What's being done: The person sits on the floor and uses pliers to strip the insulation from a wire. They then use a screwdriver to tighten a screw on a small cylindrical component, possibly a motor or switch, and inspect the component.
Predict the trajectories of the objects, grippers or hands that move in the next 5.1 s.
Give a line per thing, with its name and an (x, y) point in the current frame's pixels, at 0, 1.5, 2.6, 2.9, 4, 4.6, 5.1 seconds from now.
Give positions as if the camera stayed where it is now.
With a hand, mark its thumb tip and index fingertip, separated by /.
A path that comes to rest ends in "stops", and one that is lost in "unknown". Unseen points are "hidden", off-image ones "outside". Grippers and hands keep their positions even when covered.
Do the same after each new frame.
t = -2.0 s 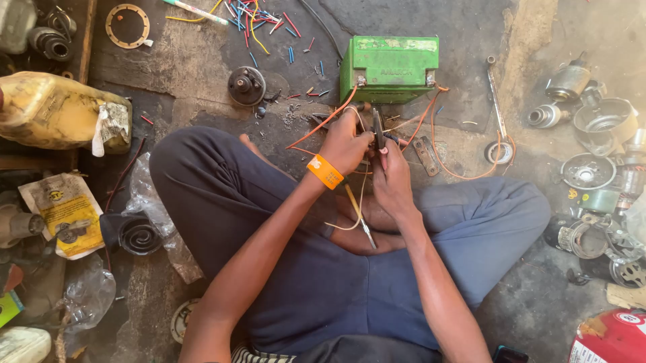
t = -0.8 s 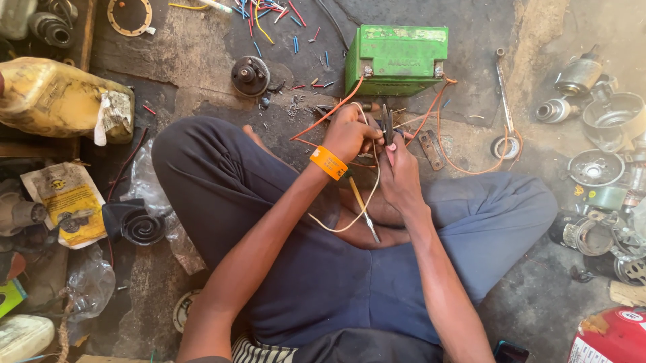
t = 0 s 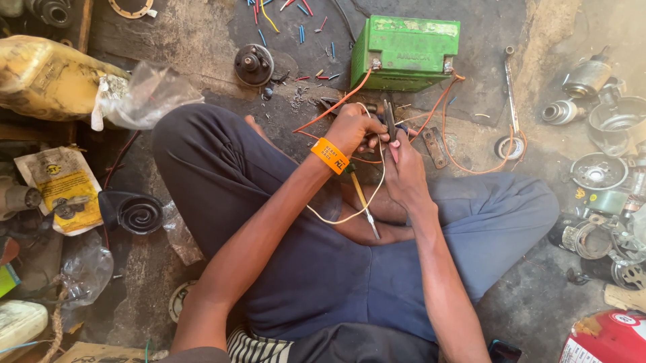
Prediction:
pink-handled cutting pliers: (392, 131) (393, 132) (422, 123) (438, 146) (424, 170) (402, 179) (401, 184)
small cylindrical component with white wires: (376, 125) (378, 127) (389, 180) (342, 209) (381, 210) (387, 165) (386, 178)
left hand: (379, 126)/(379, 118) (386, 130)/(384, 104) (399, 175)/(400, 172) (344, 199)/(349, 199) (371, 202)/(376, 235) (389, 180)/(389, 154) (383, 193)/(378, 180)
right hand: (388, 147)/(388, 140) (387, 149)/(388, 142) (410, 139)/(410, 133) (426, 156)/(430, 160) (408, 183)/(409, 169) (400, 195)/(398, 185) (403, 201)/(405, 180)

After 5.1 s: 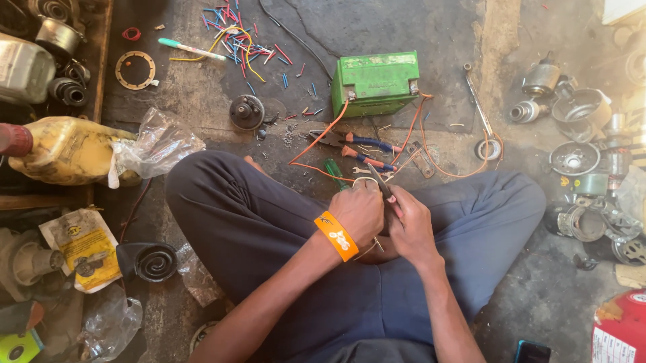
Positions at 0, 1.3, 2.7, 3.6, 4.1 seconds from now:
pink-handled cutting pliers: (387, 192) (378, 187) (375, 182) (369, 170) (371, 169)
small cylindrical component with white wires: (373, 190) (364, 182) (361, 174) (355, 171) (355, 168)
left hand: (374, 204)/(367, 193) (374, 189)/(361, 187) (364, 178)/(368, 192) (367, 178)/(352, 178) (368, 177)/(355, 175)
right hand: (392, 207)/(389, 187) (376, 202)/(373, 194) (374, 190)/(365, 177) (371, 183)/(373, 169) (373, 184)/(376, 161)

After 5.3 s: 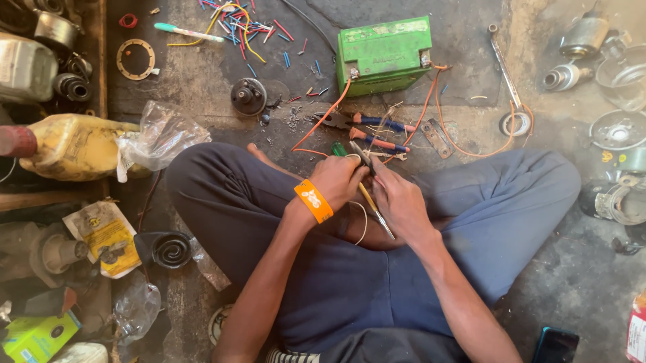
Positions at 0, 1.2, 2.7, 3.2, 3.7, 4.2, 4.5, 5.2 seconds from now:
pink-handled cutting pliers: (368, 164) (417, 161) (403, 164) (387, 188) (395, 194) (390, 191) (386, 195) (392, 184)
small cylindrical component with white wires: (356, 167) (348, 166) (361, 188) (366, 185) (366, 189) (366, 191) (366, 192) (381, 191)
left hand: (366, 169)/(356, 173) (357, 169)/(361, 169) (354, 178)/(368, 200) (369, 181)/(378, 195) (374, 184)/(367, 193) (374, 185)/(365, 198) (375, 187)/(366, 199) (387, 191)/(377, 195)
right hand: (374, 182)/(373, 155) (414, 167)/(409, 158) (395, 169)/(394, 161) (398, 200)/(388, 176) (400, 207)/(388, 178) (390, 211)/(392, 212) (383, 211)/(385, 207) (392, 198)/(392, 182)

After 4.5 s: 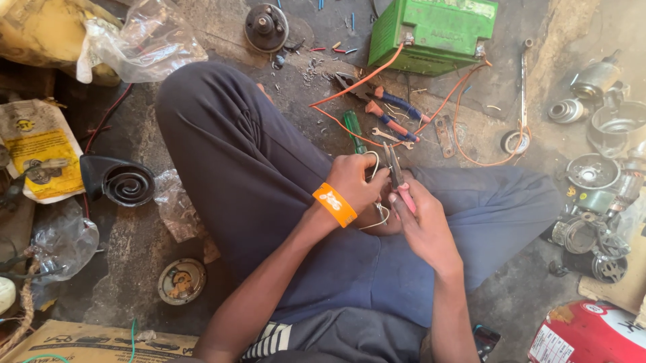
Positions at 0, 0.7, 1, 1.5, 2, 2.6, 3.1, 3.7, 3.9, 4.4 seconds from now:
pink-handled cutting pliers: (399, 179) (402, 170) (405, 176) (406, 175) (405, 178) (425, 153) (413, 141) stops
small cylindrical component with white wires: (376, 171) (386, 173) (384, 174) (385, 175) (387, 174) (389, 134) (382, 129) (382, 131) (381, 126) (385, 127)
left hand: (388, 169)/(372, 178) (393, 175)/(380, 176) (392, 170)/(380, 173) (398, 175)/(381, 178) (394, 178)/(385, 185) (401, 130)/(398, 132) (386, 129)/(377, 130) (390, 126)/(378, 132) (396, 123)/(401, 132) (394, 124)/(404, 135)
right hand: (392, 195)/(393, 191) (398, 183)/(401, 167) (399, 185)/(399, 173) (403, 188)/(409, 162) (419, 178)/(423, 166) (425, 172)/(431, 145) (423, 157)/(417, 125) (419, 155)/(416, 124) (412, 156)/(415, 124) (418, 152)/(422, 118)

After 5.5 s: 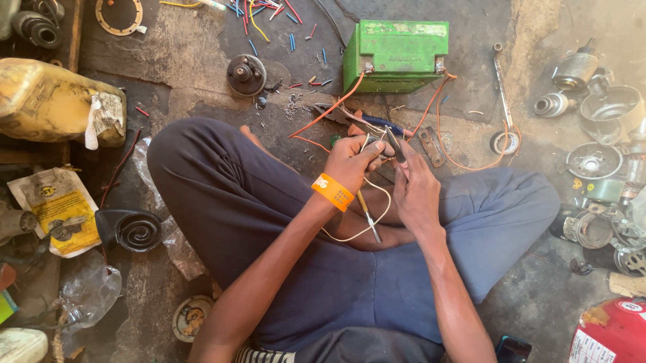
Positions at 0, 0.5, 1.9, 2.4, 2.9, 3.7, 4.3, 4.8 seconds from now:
pink-handled cutting pliers: (399, 153) (442, 150) (395, 160) (402, 154) (422, 152) (409, 146) (406, 119) (489, 167)
small cylindrical component with white wires: (374, 146) (372, 145) (373, 154) (381, 151) (374, 165) (353, 129) (347, 112) (354, 118)
left hand: (381, 143)/(391, 153) (379, 148)/(390, 157) (382, 152)/(392, 162) (388, 152)/(398, 163) (377, 162)/(388, 175) (360, 124)/(353, 135) (359, 109)/(350, 121) (365, 114)/(353, 125)
right hand: (399, 168)/(402, 139) (437, 148)/(438, 150) (387, 170)/(391, 147) (402, 153)/(406, 150) (413, 153)/(407, 143) (401, 149)/(396, 132) (396, 131)/(407, 103) (451, 153)/(445, 134)

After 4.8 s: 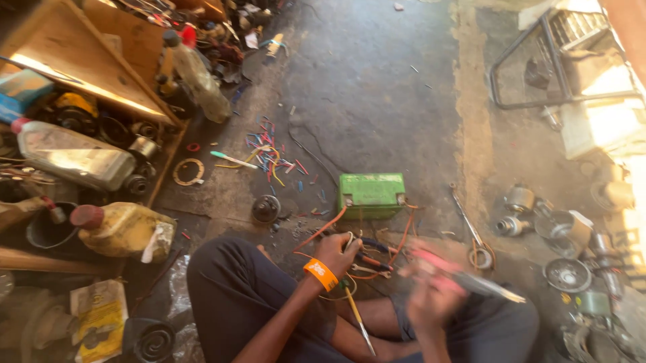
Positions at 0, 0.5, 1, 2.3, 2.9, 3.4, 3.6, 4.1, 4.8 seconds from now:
pink-handled cutting pliers: (454, 272) (379, 244) (377, 260) (378, 259) (378, 259) (379, 254) (404, 245) (412, 256) (382, 253)
small cylindrical component with white wires: (351, 243) (353, 242) (354, 242) (355, 246) (355, 247) (358, 246) (365, 248) (360, 250) (368, 255)
left hand: (359, 239)/(352, 249) (360, 239)/(351, 248) (357, 239)/(360, 252) (362, 246)/(362, 259) (361, 248)/(360, 259) (365, 241)/(356, 249) (377, 252)/(365, 262) (368, 250)/(372, 263) (372, 253)/(375, 266)
right hand: (422, 263)/(415, 248) (377, 256)/(372, 255) (379, 275)/(373, 259) (378, 270)/(376, 255) (379, 270)/(380, 256) (384, 267)/(385, 261) (413, 250)/(401, 258) (410, 258)/(403, 261) (381, 264)/(376, 252)

